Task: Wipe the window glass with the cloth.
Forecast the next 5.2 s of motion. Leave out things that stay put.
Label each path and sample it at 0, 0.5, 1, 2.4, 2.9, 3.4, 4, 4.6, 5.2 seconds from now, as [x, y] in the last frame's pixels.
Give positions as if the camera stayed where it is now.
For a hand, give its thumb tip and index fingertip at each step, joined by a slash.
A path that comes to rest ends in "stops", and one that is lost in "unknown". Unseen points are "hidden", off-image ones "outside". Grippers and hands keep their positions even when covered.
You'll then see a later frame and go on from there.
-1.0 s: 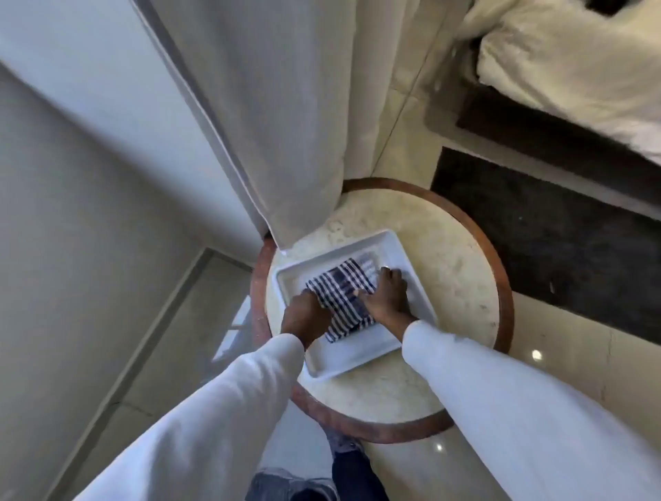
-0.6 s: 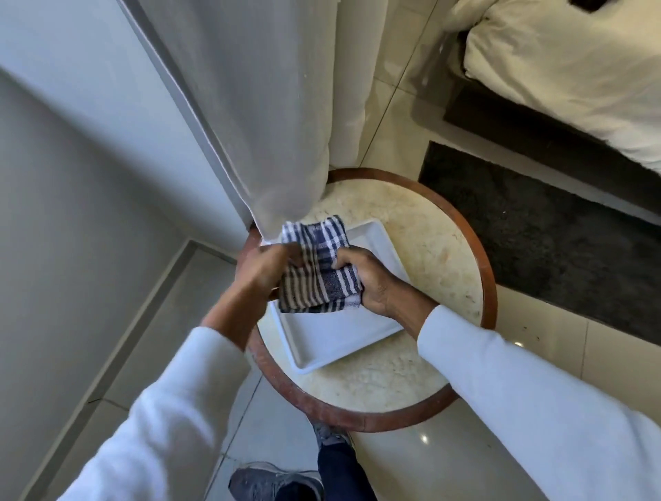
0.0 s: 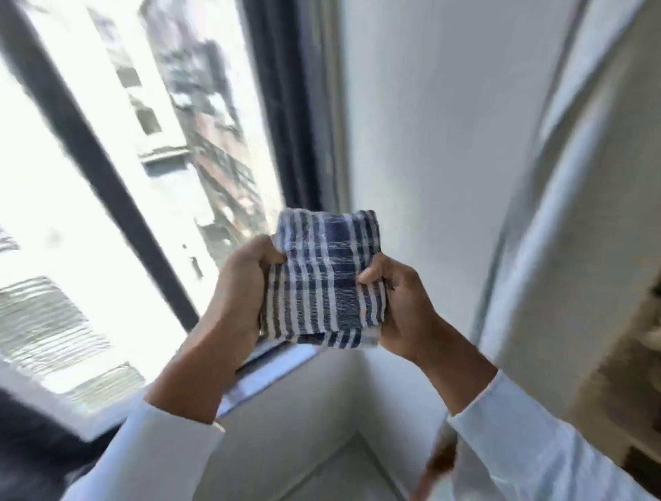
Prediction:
blue and white checked cloth: [324, 277] outside outside outside outside [133, 39] [177, 169] [151, 75] outside
left hand: [281, 259]/[305, 264] outside outside outside outside [37, 66]/outside [54, 81]/outside [67, 106]/outside [51, 103]/outside
right hand: [354, 284]/[315, 266] outside outside outside outside [122, 49]/[116, 4] [162, 198]/[133, 168] [139, 108]/[105, 61] [73, 18]/outside

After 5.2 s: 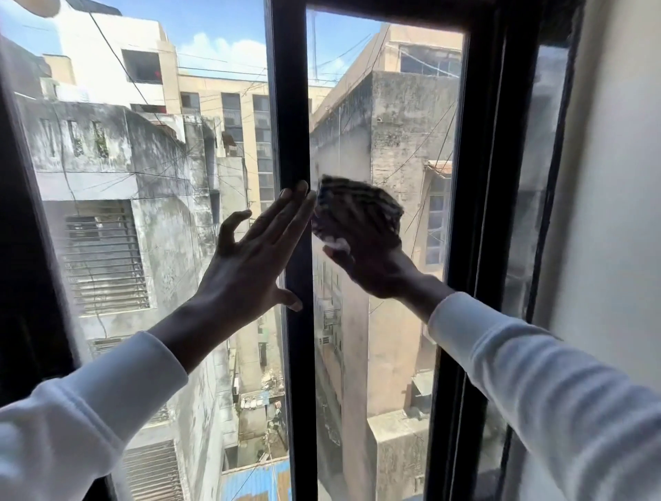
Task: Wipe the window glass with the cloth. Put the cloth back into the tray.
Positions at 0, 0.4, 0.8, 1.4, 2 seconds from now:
blue and white checked cloth: [356, 212] [388, 361] [401, 384] outside outside
left hand: [298, 313]/[302, 193] [304, 307]/[307, 195] [403, 359]/[334, 330] outside outside
right hand: [329, 247]/[325, 209] [364, 388]/[352, 350] [426, 341]/[414, 339] outside unknown

